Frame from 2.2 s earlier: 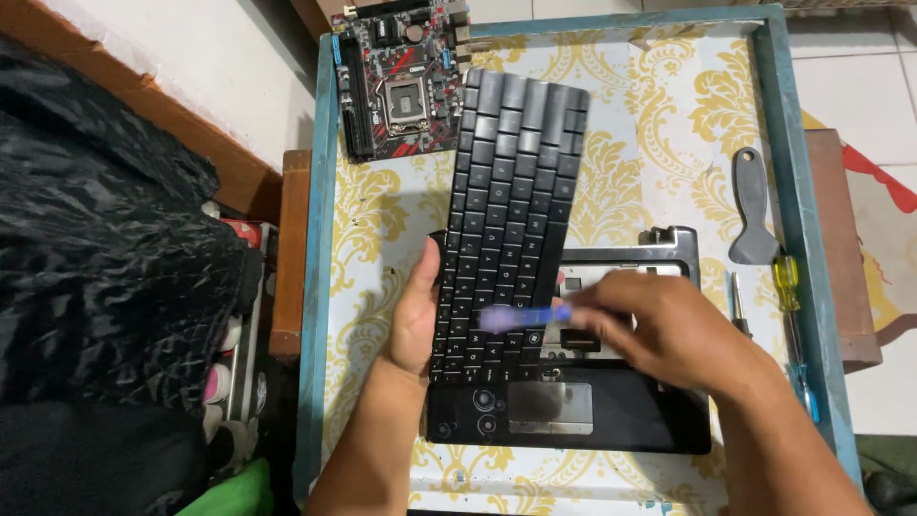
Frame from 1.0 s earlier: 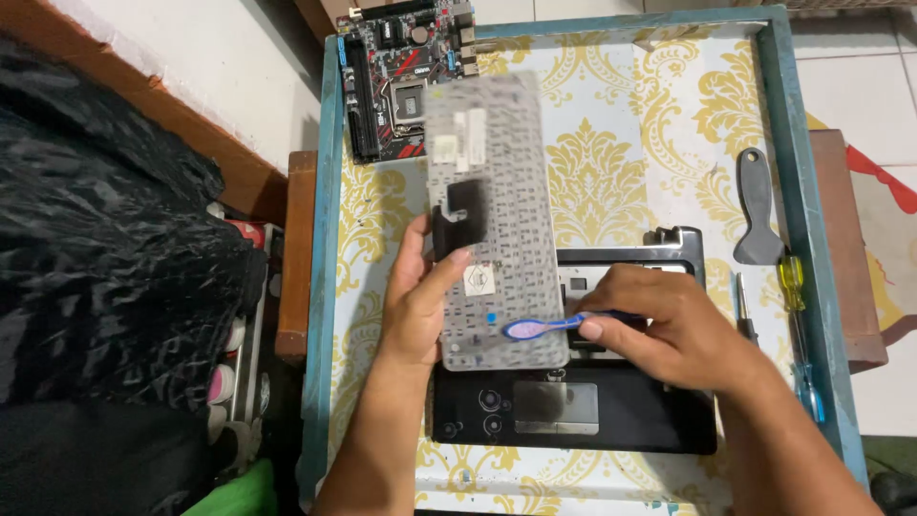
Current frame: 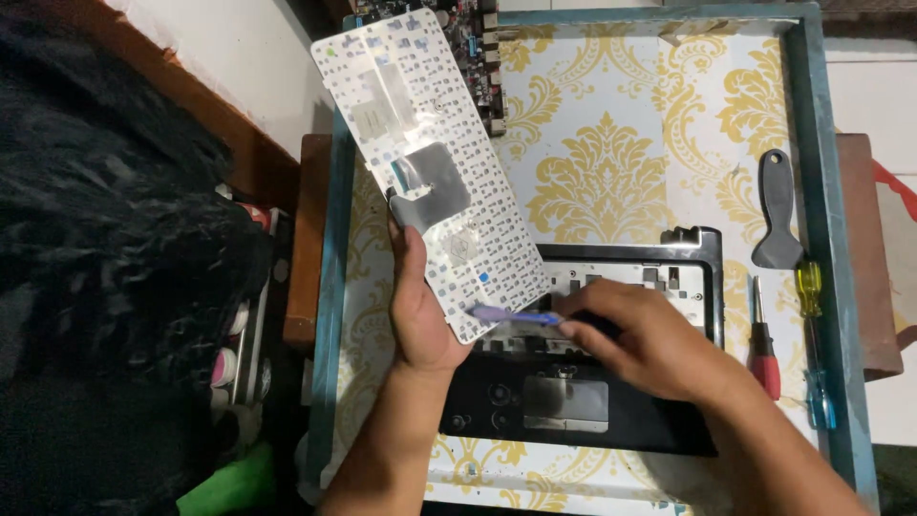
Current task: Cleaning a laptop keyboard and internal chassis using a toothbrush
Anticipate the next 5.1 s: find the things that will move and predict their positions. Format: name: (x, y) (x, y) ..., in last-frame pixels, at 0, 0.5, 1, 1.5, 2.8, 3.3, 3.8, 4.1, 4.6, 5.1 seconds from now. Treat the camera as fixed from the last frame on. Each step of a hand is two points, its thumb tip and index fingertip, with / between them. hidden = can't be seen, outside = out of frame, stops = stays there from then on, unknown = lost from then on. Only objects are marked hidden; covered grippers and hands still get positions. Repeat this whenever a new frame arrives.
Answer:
black laptop keyboard with silver back: (430, 179) (534, 208) (503, 194) (389, 177) (581, 247) (554, 272) (529, 241) (506, 225) (488, 224) (560, 280)
blue and purple toothbrush: (547, 318) (554, 300) (546, 335) (557, 309) (608, 264) (590, 293) (592, 282) (601, 257) (562, 299) (597, 264)
left hand: (408, 226)/(409, 185) (426, 256)/(503, 202) (454, 252)/(461, 190) (358, 239)/(367, 197) (532, 292)/(552, 251) (510, 288)/(524, 253) (490, 258)/(499, 217) (474, 263)/(467, 205) (475, 257)/(448, 196) (516, 287)/(537, 230)
right hand: (563, 328)/(554, 321) (574, 315)/(568, 301) (565, 343)/(563, 334) (577, 320)/(572, 311) (630, 283)/(635, 270) (617, 312)/(622, 302) (612, 299)/(615, 291) (619, 286)/(628, 280) (591, 317)/(598, 313) (620, 283)/(630, 278)

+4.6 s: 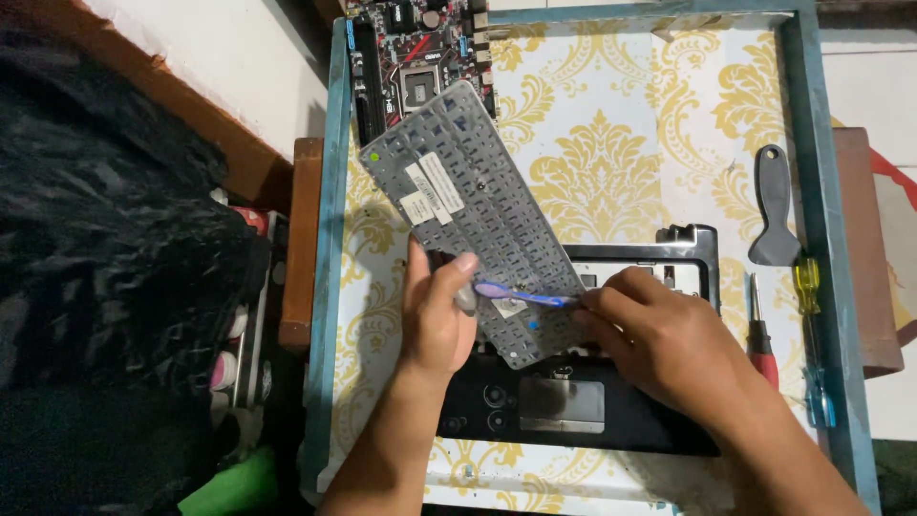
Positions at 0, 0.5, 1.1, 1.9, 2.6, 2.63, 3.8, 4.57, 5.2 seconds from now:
black laptop keyboard with silver back: (480, 226) (553, 282) (564, 335) (467, 223) (500, 252) (498, 251) (595, 281) (513, 175) (434, 157)
blue and purple toothbrush: (556, 301) (590, 265) (640, 237) (644, 236) (566, 308) (560, 315) (736, 171) (540, 288) (541, 302)
left hand: (466, 260)/(440, 199) (508, 289)/(529, 232) (555, 339)/(566, 271) (447, 254)/(465, 251) (438, 236)/(463, 201) (439, 235)/(465, 214) (499, 297)/(557, 263) (439, 274)/(495, 225) (359, 242)/(406, 178)
right hand: (584, 318)/(591, 315) (613, 285)/(623, 279) (662, 254)/(672, 253) (654, 253)/(666, 245) (597, 323)/(593, 309) (592, 329)/(587, 315) (691, 223)/(720, 171) (568, 314)/(549, 301) (573, 312)/(563, 310)

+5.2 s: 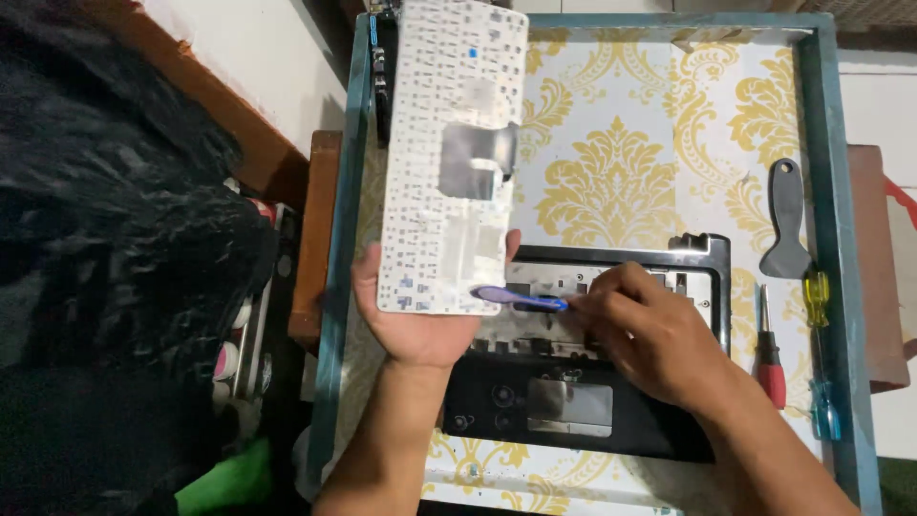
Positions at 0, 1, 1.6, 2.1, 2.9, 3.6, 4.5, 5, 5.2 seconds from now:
black laptop keyboard with silver back: (453, 155) (576, 208) (516, 201) (540, 207) (551, 234) (548, 236) (613, 290) (567, 299) (529, 304)
blue and purple toothbrush: (552, 304) (659, 222) (767, 201) (773, 287) (603, 356) (651, 303) (735, 271) (684, 285) (634, 324)
left hand: (375, 236)/(423, 175) (507, 342)/(544, 243) (484, 342)/(523, 222) (489, 355)/(523, 221) (533, 284)/(514, 211) (523, 268)/(500, 210) (561, 309)/(555, 266) (544, 271)/(541, 231) (499, 249)/(499, 206)
right hand: (583, 315)/(573, 313) (676, 241)/(675, 230) (790, 233)/(792, 207) (778, 317)/(799, 322) (634, 371)/(619, 339) (657, 316)/(668, 292) (724, 311)/(689, 276) (663, 324)/(626, 311) (648, 334)/(617, 306)

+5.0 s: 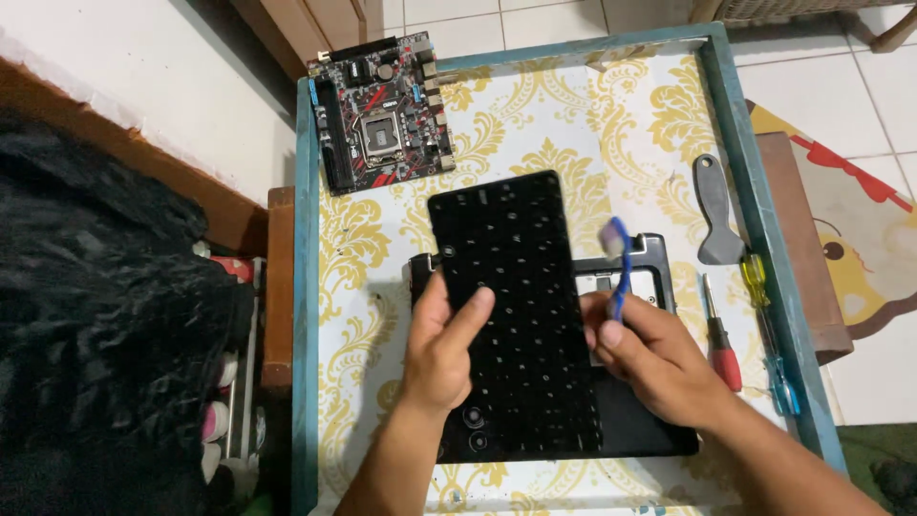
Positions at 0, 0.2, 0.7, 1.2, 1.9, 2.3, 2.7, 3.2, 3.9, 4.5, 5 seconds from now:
black laptop keyboard with silver back: (516, 315) (482, 325) (507, 375) (511, 251) (480, 292) (477, 353) (546, 209) (462, 238) (524, 287) (544, 316) (518, 356)
blue and purple toothbrush: (622, 287) (581, 330) (634, 261) (679, 261) (638, 269) (646, 296) (745, 234) (598, 331) (601, 320) (649, 265) (626, 288)
left hand: (486, 292)/(482, 255) (445, 278)/(443, 236) (490, 338)/(491, 262) (459, 270)/(449, 230) (481, 287)/(523, 228) (527, 353)/(580, 321) (565, 347)/(547, 324) (435, 256)/(409, 235) (471, 298)/(458, 241) (493, 332)/(489, 250) (500, 327)/(500, 275)
right hand: (606, 327)/(577, 319) (593, 338)/(565, 315) (639, 277)/(626, 268) (676, 271)/(639, 264) (645, 291)/(618, 283) (602, 346)/(588, 311) (669, 261)/(675, 255) (608, 335)/(565, 333) (607, 328)/(592, 307) (659, 276)/(644, 265) (631, 301)/(615, 286)

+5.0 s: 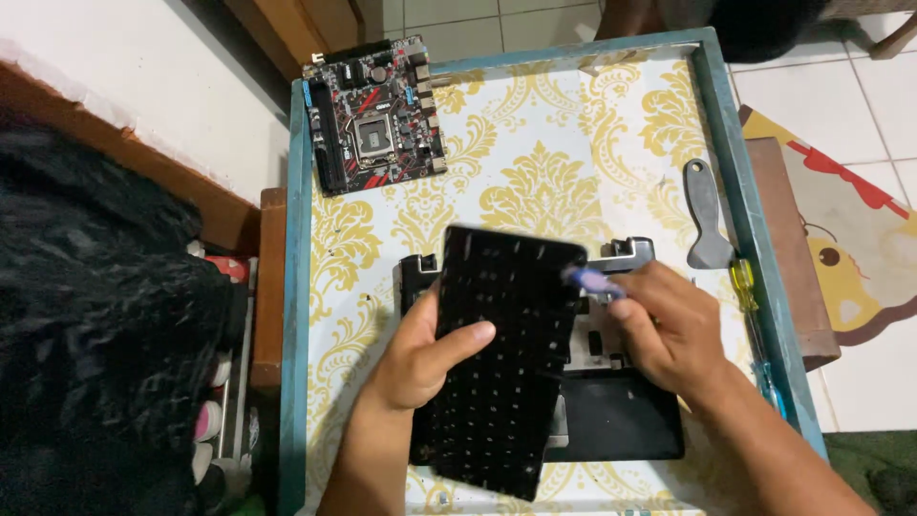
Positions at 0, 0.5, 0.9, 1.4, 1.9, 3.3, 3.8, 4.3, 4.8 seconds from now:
black laptop keyboard with silver back: (504, 358) (509, 329) (519, 315) (542, 293) (461, 205) (471, 184) (523, 242) (551, 260) (574, 294)
blue and purple toothbrush: (613, 291) (642, 287) (619, 297) (622, 295) (654, 260) (554, 355) (584, 339) (629, 260) (626, 289)
left hand: (485, 329)/(488, 277) (495, 356)/(487, 337) (499, 345)/(525, 304) (488, 337)/(523, 300) (447, 192)/(438, 153) (481, 203)/(467, 169) (527, 235)/(509, 195) (566, 264)/(517, 201) (574, 280)/(559, 239)
right hand: (617, 304)/(603, 289) (645, 306)/(605, 294) (629, 312)/(620, 327) (628, 307)/(620, 323) (604, 298)/(596, 280) (563, 354)/(565, 331) (583, 347)/(579, 318) (627, 276)/(618, 276) (649, 293)/(622, 294)

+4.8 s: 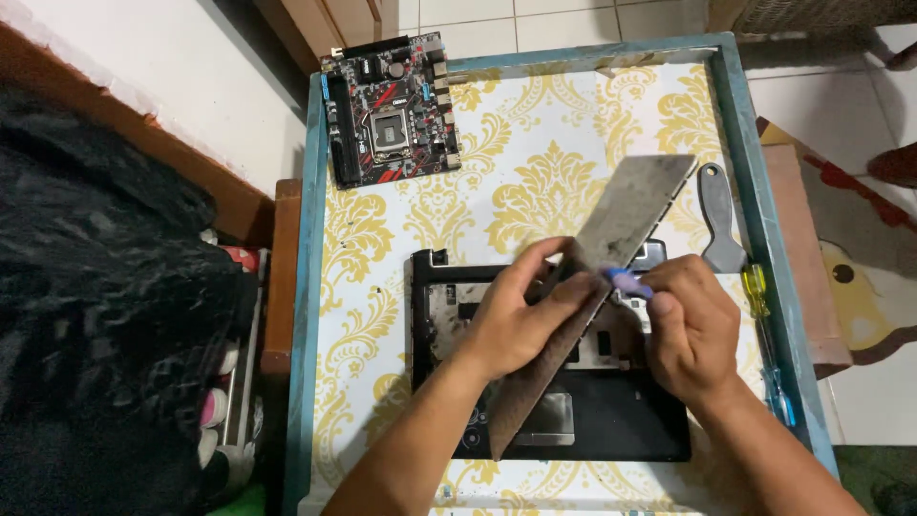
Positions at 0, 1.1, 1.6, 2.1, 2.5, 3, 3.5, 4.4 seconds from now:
black laptop keyboard with silver back: (587, 294) (585, 305) (533, 294) (534, 287) (523, 307) (518, 311) (518, 314) (510, 309)
blue and purple toothbrush: (640, 291) (718, 346) (663, 293) (630, 290) (608, 296) (587, 307) (602, 296) (635, 268)
left hand: (589, 280)/(574, 239) (590, 360)/(555, 260) (494, 279)/(574, 270) (502, 278)/(487, 234) (578, 332)/(556, 313) (561, 348)/(539, 305) (557, 369)/(546, 311) (547, 355)/(521, 263)
right hand: (664, 295)/(636, 296) (620, 334)/(605, 315) (613, 301)/(622, 277) (590, 323)/(587, 287) (582, 327)/(563, 314) (578, 333)/(560, 322) (594, 315)/(584, 296) (587, 298)/(584, 272)

